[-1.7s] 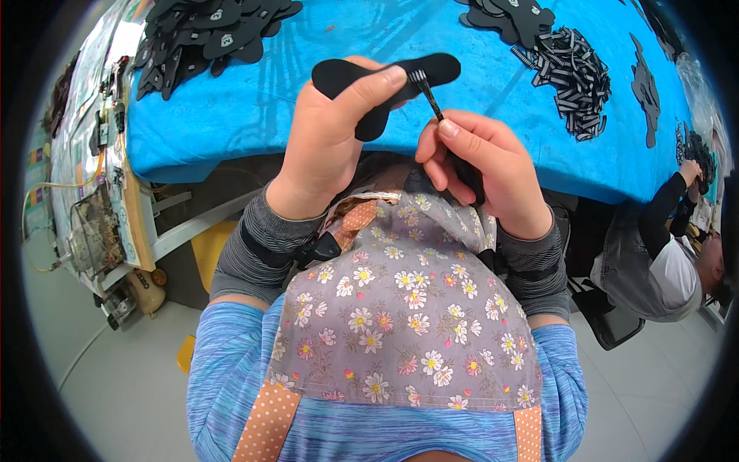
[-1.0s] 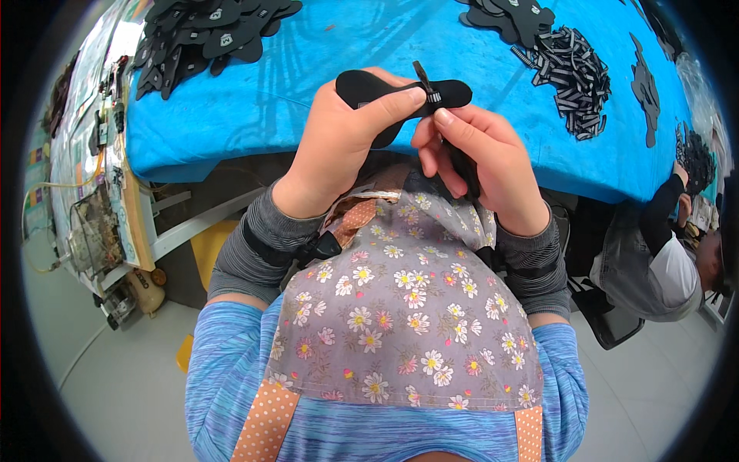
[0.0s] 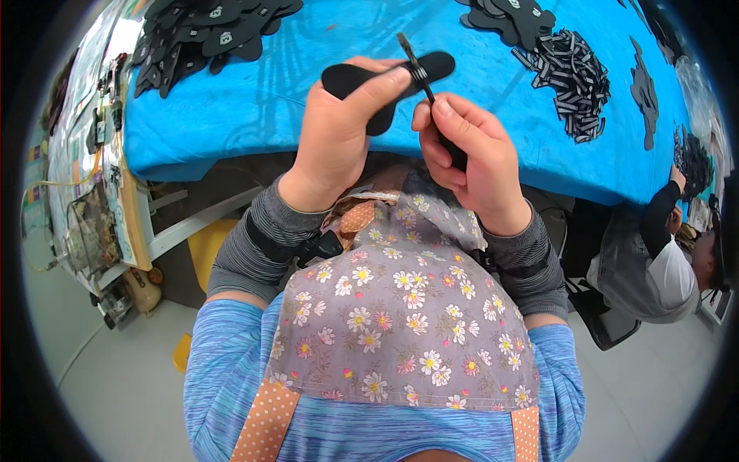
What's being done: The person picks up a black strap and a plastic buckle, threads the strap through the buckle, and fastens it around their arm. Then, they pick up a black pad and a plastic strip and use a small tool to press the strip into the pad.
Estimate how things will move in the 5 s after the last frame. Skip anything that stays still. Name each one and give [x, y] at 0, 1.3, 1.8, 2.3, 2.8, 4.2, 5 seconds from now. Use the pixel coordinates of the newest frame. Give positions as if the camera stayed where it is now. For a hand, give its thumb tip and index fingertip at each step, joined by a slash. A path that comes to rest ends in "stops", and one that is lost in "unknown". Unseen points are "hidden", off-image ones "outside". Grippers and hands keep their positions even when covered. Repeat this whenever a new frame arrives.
black pad with striped strip: [379, 84] [394, 94] [400, 90] [399, 95] [400, 105] [402, 122] [406, 122]
black screwdriver: [435, 106] [514, 95] [511, 94] [499, 97] [494, 101] [552, 147] [561, 137]
left hand: [401, 78]/[401, 80] [416, 101]/[410, 93] [426, 106]/[424, 87] [422, 95]/[432, 87] [421, 103]/[434, 100] [428, 144]/[436, 120] [412, 122]/[419, 105]
right hand: [444, 101]/[419, 125] [473, 91]/[471, 92] [469, 89]/[470, 93] [470, 110]/[455, 91] [464, 118]/[454, 104] [473, 145]/[486, 125] [487, 129]/[505, 110]

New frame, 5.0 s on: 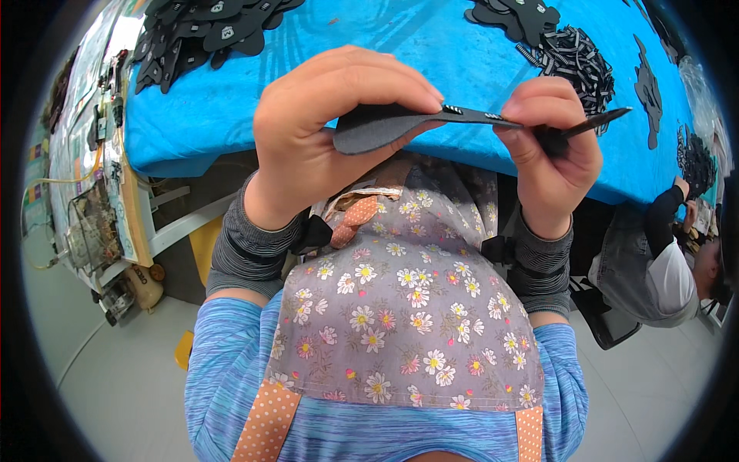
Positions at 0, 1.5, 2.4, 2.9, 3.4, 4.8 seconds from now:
black pad with striped strip: [410, 118] [389, 77] [376, 60] [420, 106] [415, 106] [453, 106]
black screwdriver: [566, 134] [448, 100] [519, 126] [532, 85] [556, 103] [550, 107]
left hand: [415, 117]/[423, 100] [411, 87]/[395, 43] [395, 66]/[386, 36] [444, 116]/[453, 107] [434, 120]/[447, 99] [421, 96]/[446, 91]
right hand: [491, 125]/[510, 106] [456, 101]/[441, 98] [481, 132]/[493, 133] [499, 97]/[500, 89] [504, 119]/[505, 96] [497, 118]/[504, 94]

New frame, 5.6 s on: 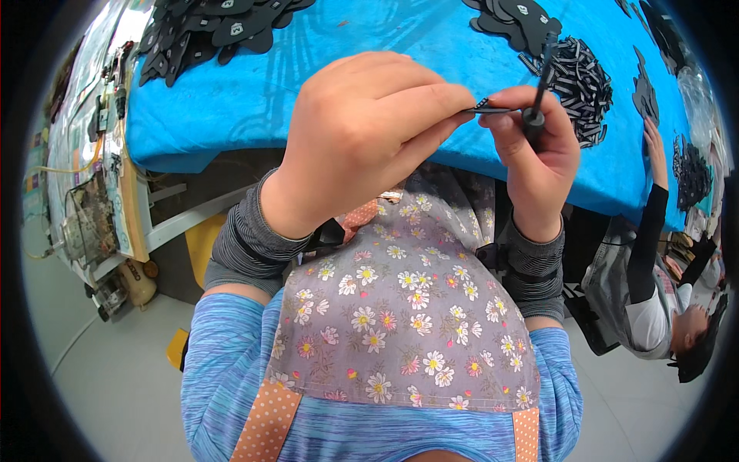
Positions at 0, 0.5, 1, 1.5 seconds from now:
black pad with striped strip: [479, 110] [447, 102] [420, 85] [398, 78]
black screwdriver: [536, 109] [541, 100] [555, 88] [503, 87]
left hand: [448, 117]/[459, 102] [435, 116]/[437, 95] [412, 94]/[421, 74] [386, 83]/[395, 65]
right hand: [490, 121]/[497, 96] [502, 112]/[509, 98] [523, 93]/[519, 83] [494, 96]/[497, 96]

